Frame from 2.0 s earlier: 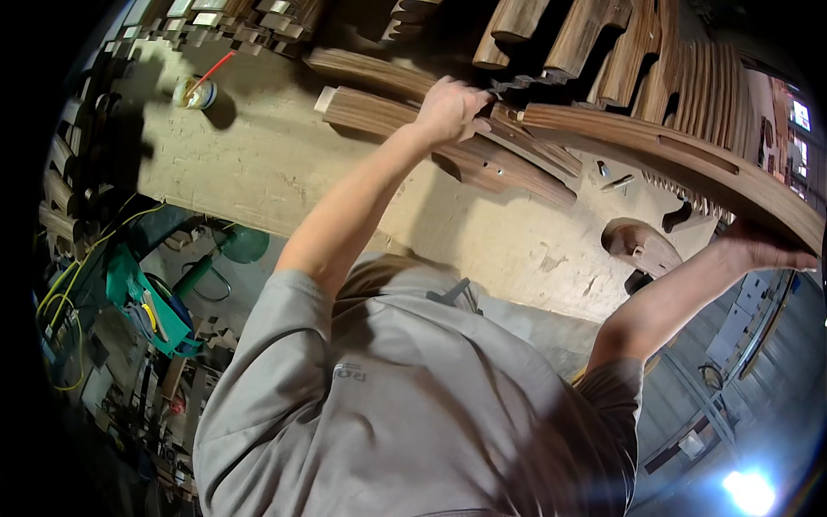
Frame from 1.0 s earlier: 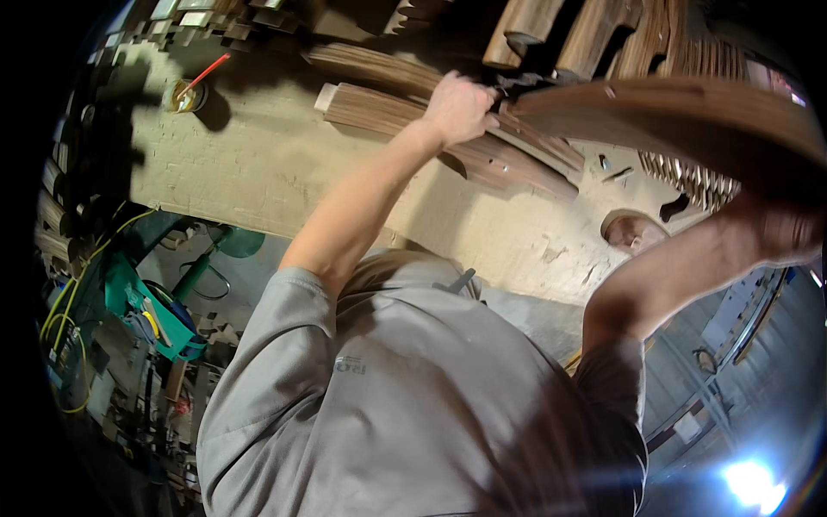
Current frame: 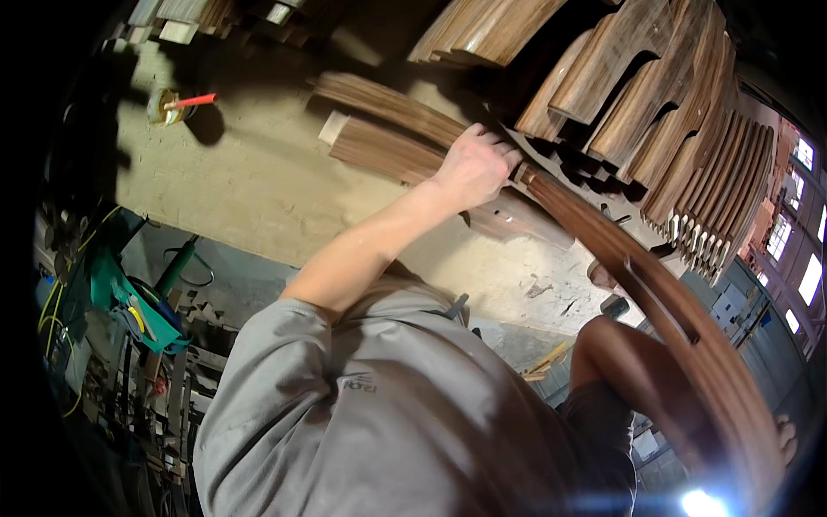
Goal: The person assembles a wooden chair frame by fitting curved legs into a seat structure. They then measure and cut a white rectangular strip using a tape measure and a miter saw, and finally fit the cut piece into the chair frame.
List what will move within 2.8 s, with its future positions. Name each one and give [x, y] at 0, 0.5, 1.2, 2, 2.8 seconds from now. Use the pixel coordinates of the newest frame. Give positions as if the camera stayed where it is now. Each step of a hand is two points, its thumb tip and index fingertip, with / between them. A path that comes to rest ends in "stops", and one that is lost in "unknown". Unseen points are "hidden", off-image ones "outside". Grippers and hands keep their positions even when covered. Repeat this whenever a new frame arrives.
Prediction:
wide curved wooden rail with tenons: [665, 304] [666, 320] [695, 321] [632, 278] hidden
curved wooden chair leg: [446, 132] [450, 140] [511, 183] stops
rubber mallet with orange handle: [614, 310] [614, 310] [614, 310] [604, 308] [731, 460]
right hand: [734, 489]/[782, 428] [705, 432]/[744, 383] [633, 280]/[649, 268] [600, 304]/[609, 300] [740, 452]/[751, 451]

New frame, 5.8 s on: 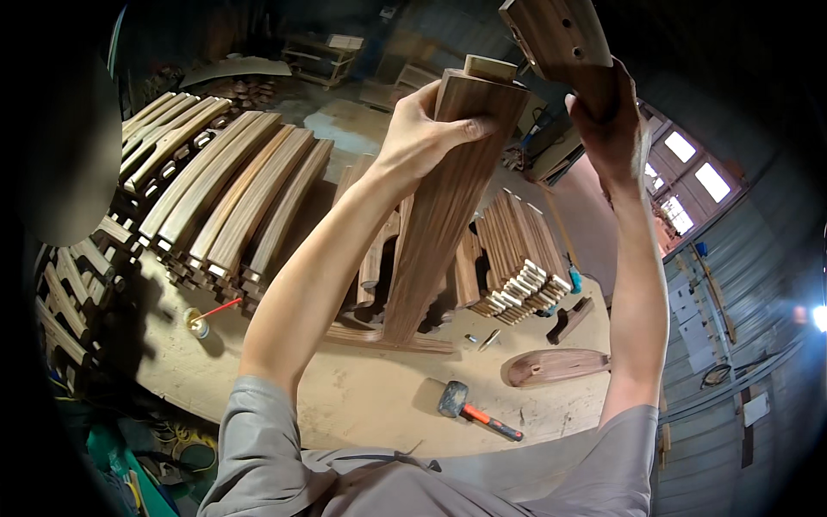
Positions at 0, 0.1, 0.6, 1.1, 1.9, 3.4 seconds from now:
wide curved wooden rail with tenons: [439, 207] [442, 203] [450, 203] [438, 166] [460, 140] [443, 184]
curved wooden chair leg with two holes: [562, 39] [546, 42] [528, 36] [506, 37] [508, 44] [458, 21]
rubber mallet with orange handle: [474, 412] [474, 412] [474, 412] [474, 412] [474, 412] [497, 402]
left hand: [496, 128]/[479, 100] [496, 119]/[481, 96] [498, 112]/[483, 90] [426, 7]/outside [450, 5]/outside [347, 4]/outside
right hand: [576, 102]/[611, 59] [562, 99]/[592, 56] [582, 71]/[574, 17] [580, 45]/[553, 2] [590, 68]/[557, 16] [496, 415]/[495, 414]

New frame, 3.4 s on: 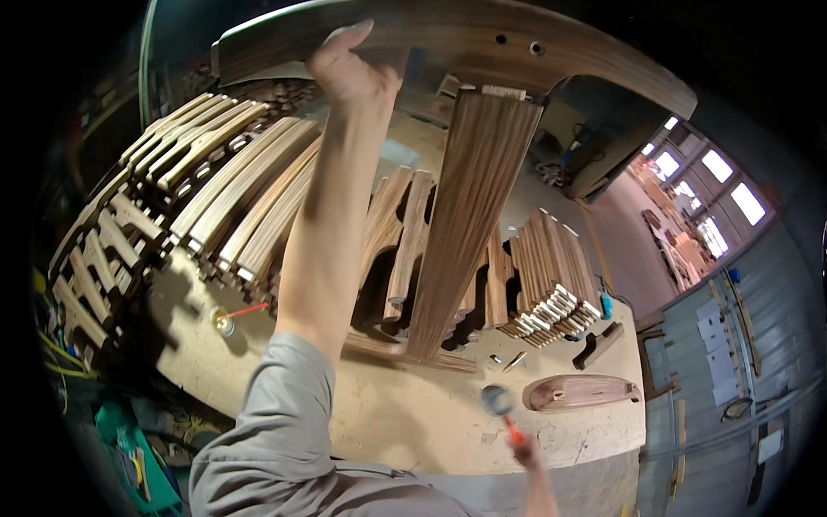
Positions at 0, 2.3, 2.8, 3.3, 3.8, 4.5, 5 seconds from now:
wide curved wooden rail with tenons: [465, 220] [440, 287] [465, 292] [563, 395] [489, 459] [440, 454] [458, 454]
curved wooden chair leg: [407, 354] [384, 353] [389, 368] [338, 443] [252, 406] [230, 380] [244, 361]
curved wooden chair leg with two holes: [485, 41] hidden hidden hidden [591, 391] [516, 429] [515, 435]
rubber mallet with orange handle: [510, 427] hidden [530, 459] [544, 454] [544, 454] [544, 454] [536, 453]
left hand: [363, 27]/outside [393, 174]/[397, 106] [481, 279]/[409, 236] [574, 384]/[564, 342] [482, 475]/[478, 439] [404, 469]/[414, 434] [400, 460]/[415, 431]

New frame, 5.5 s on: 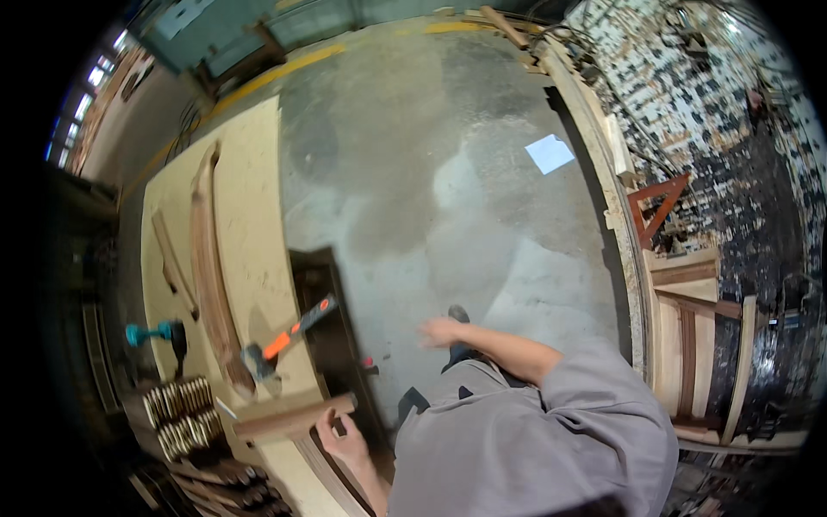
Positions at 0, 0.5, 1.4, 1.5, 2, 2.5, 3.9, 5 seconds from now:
wide curved wooden rail with tenons: [331, 481] [263, 426] hidden hidden hidden hidden hidden hidden
green and black tape measure: hidden hidden hidden hidden hidden [517, 56] outside [537, 39]
left hand: [343, 419]/[334, 414] [394, 275]/[394, 268] [346, 137]/[345, 139] [352, 127]/[352, 131] [383, 46]/[383, 51] outside outside [615, 4]/[623, 5]
right hand: [419, 348]/[417, 337] [507, 314]/[507, 316] [426, 118]/[427, 124] [430, 105]/[430, 111] [477, 99]/[478, 106] [513, 53]/[516, 56] outside [544, 42]/[546, 46]

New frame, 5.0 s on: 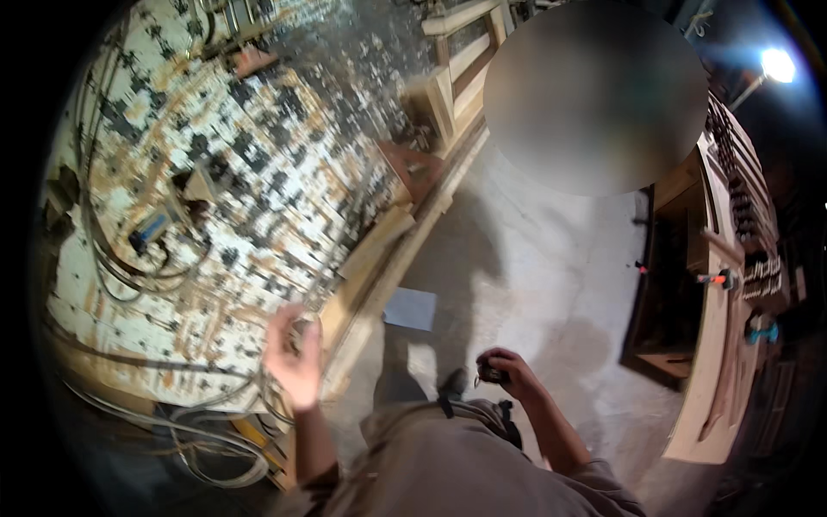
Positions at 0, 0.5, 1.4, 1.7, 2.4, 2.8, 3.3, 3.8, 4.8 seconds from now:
green and black tape measure: [492, 372] [590, 274] [600, 123] [590, 104] [493, 36] [489, 35] [493, 35] [524, 46] [530, 37]
white rectangular strip with writing: hidden hidden hidden hidden hidden hidden [474, 45] [502, 52] [518, 52]
left hand: [309, 323]/[295, 307] [563, 40]/[573, 16] [495, 103]/[492, 103] [483, 76]/[478, 77] [452, 43]/[448, 42] [442, 50]/[437, 51] [450, 46]/[446, 47] [495, 57]/[489, 61] [533, 44]/[522, 44]
right hand: [490, 361]/[484, 358] [593, 262]/[587, 261] [601, 116]/[595, 118] [586, 100]/[583, 100] [487, 29]/[483, 31] [479, 24]/[473, 29] [485, 27]/[480, 31] [516, 44]/[512, 50] [531, 39]/[528, 35]

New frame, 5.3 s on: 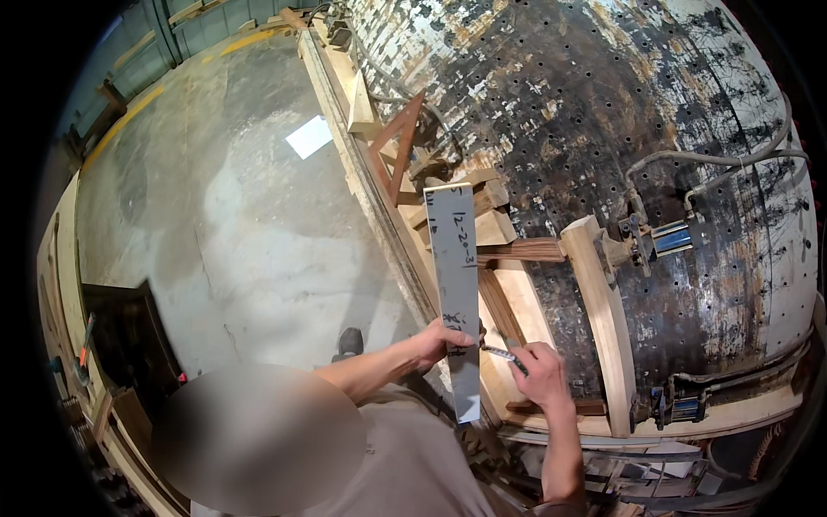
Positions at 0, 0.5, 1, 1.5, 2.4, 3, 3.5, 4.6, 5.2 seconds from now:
green and black tape measure: [522, 366] [493, 291] [522, 403] [516, 407] [520, 397] [521, 396] [520, 396] [512, 407] [487, 427]
white rectangular strip with writing: [457, 297] [461, 313] [348, 320] [344, 343] [347, 338] [347, 337] [347, 339] [336, 323] [335, 309]
left hand: [471, 343]/[480, 326] [470, 336]/[474, 334] [308, 280]/[314, 276] [311, 311]/[313, 305] [312, 311]/[314, 301] [312, 312]/[313, 302] [311, 314]/[313, 304] [326, 308]/[329, 299] [307, 278]/[324, 273]
right hand: [513, 362]/[517, 351] [480, 280]/[491, 272] [512, 404]/[515, 396] [507, 409]/[510, 400] [512, 399]/[515, 390] [513, 398]/[515, 388] [513, 397]/[515, 387] [510, 406]/[512, 398] [490, 406]/[490, 408]

